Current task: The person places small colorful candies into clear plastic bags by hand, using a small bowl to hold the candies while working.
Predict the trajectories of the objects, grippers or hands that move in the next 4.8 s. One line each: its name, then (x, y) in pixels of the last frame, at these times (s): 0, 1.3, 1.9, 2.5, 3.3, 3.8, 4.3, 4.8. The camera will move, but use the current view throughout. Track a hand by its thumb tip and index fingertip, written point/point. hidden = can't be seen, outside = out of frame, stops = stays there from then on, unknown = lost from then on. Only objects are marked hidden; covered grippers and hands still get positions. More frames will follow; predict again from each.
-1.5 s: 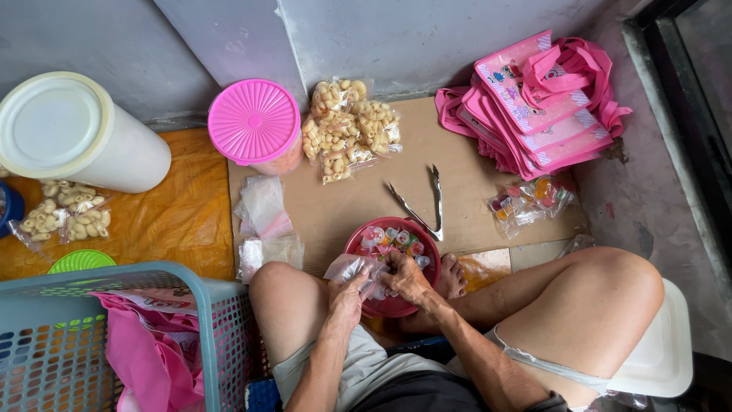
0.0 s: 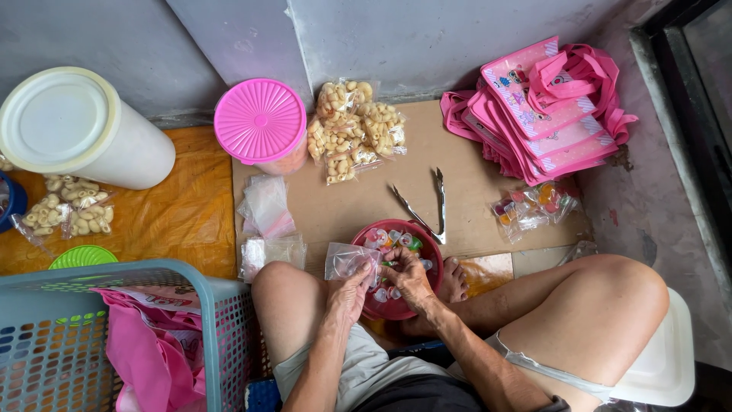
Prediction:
small clear plastic bag: (352, 264) (361, 263) (372, 265) (361, 260) stops
pink jelly candy: hidden hidden hidden hidden hidden (399, 246) (388, 254) (379, 259)
left hand: (373, 264)/(364, 256) (367, 263)/(356, 250) (360, 259)/(356, 258) (348, 254)/(343, 256) stops
right hand: (376, 267)/(386, 260) (384, 271)/(369, 267) (390, 268)/(376, 267) (383, 300)/(383, 292) (382, 307)/(377, 302) (395, 255)/(395, 240) (383, 263)/(386, 248) (385, 266)/(382, 260)

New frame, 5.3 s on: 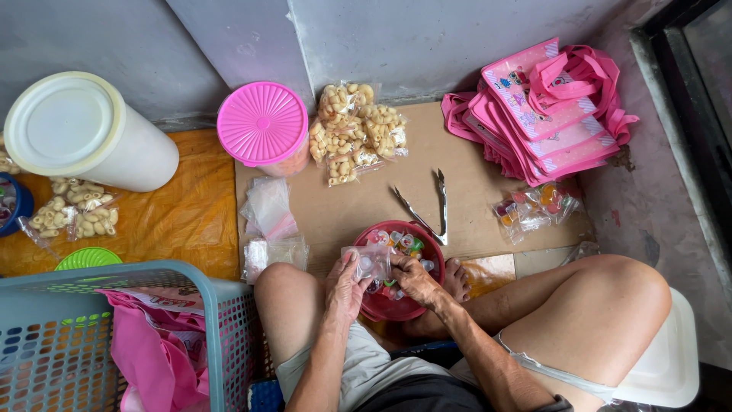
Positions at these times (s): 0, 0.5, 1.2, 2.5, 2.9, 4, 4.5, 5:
pink jelly candy: (369, 263) (363, 268) (342, 257) stops
red jelly candy: hidden hidden hidden (376, 252) (372, 256) (352, 255) stops
right hand: (387, 270)/(374, 269) (390, 277)/(376, 276) (392, 291)/(392, 282) (377, 268)/(374, 254) (382, 265)/(383, 255) (394, 281)/(404, 279) (380, 297)/(391, 287) (390, 297)/(389, 276)

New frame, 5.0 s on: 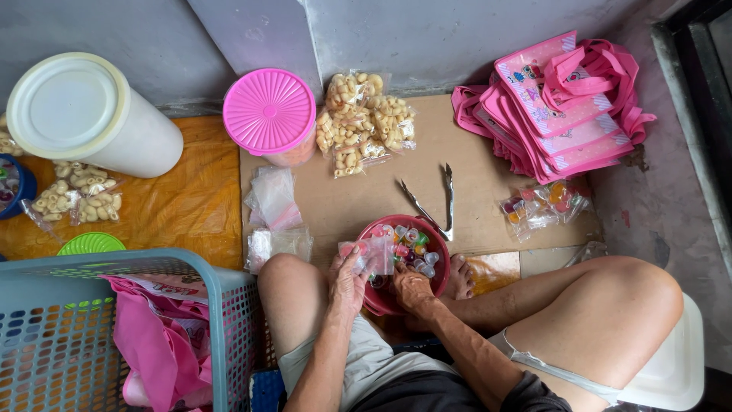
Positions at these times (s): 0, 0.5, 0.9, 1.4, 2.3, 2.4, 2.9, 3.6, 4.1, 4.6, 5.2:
small clear plastic bag: (367, 255) (368, 256) (367, 255) (364, 253) (363, 254) (363, 254) (367, 255) (373, 256) (397, 285) (394, 273) (395, 272)
green jelly candy: hidden hidden hidden (400, 242) (387, 253) (382, 257) (378, 262) (376, 263) (407, 282) (396, 272) (397, 272)
left hand: (360, 245)/(352, 248) (364, 246)/(351, 249) (365, 247)/(352, 249) (370, 251)/(352, 248) (376, 252)/(356, 248) (377, 252)/(357, 248) (380, 253)/(359, 247) (359, 247)/(357, 249) (396, 275)/(394, 275) (385, 260)/(385, 264) (383, 259)/(385, 265)
right hand: (392, 291)/(393, 270) (392, 290)/(393, 277) (398, 282)/(403, 275) (400, 252)/(398, 239) (389, 261)/(383, 247) (389, 258)/(383, 247) (389, 259)/(384, 257) (386, 255)/(386, 260) (404, 264)/(401, 252) (410, 256)/(413, 244) (405, 255)/(411, 244)

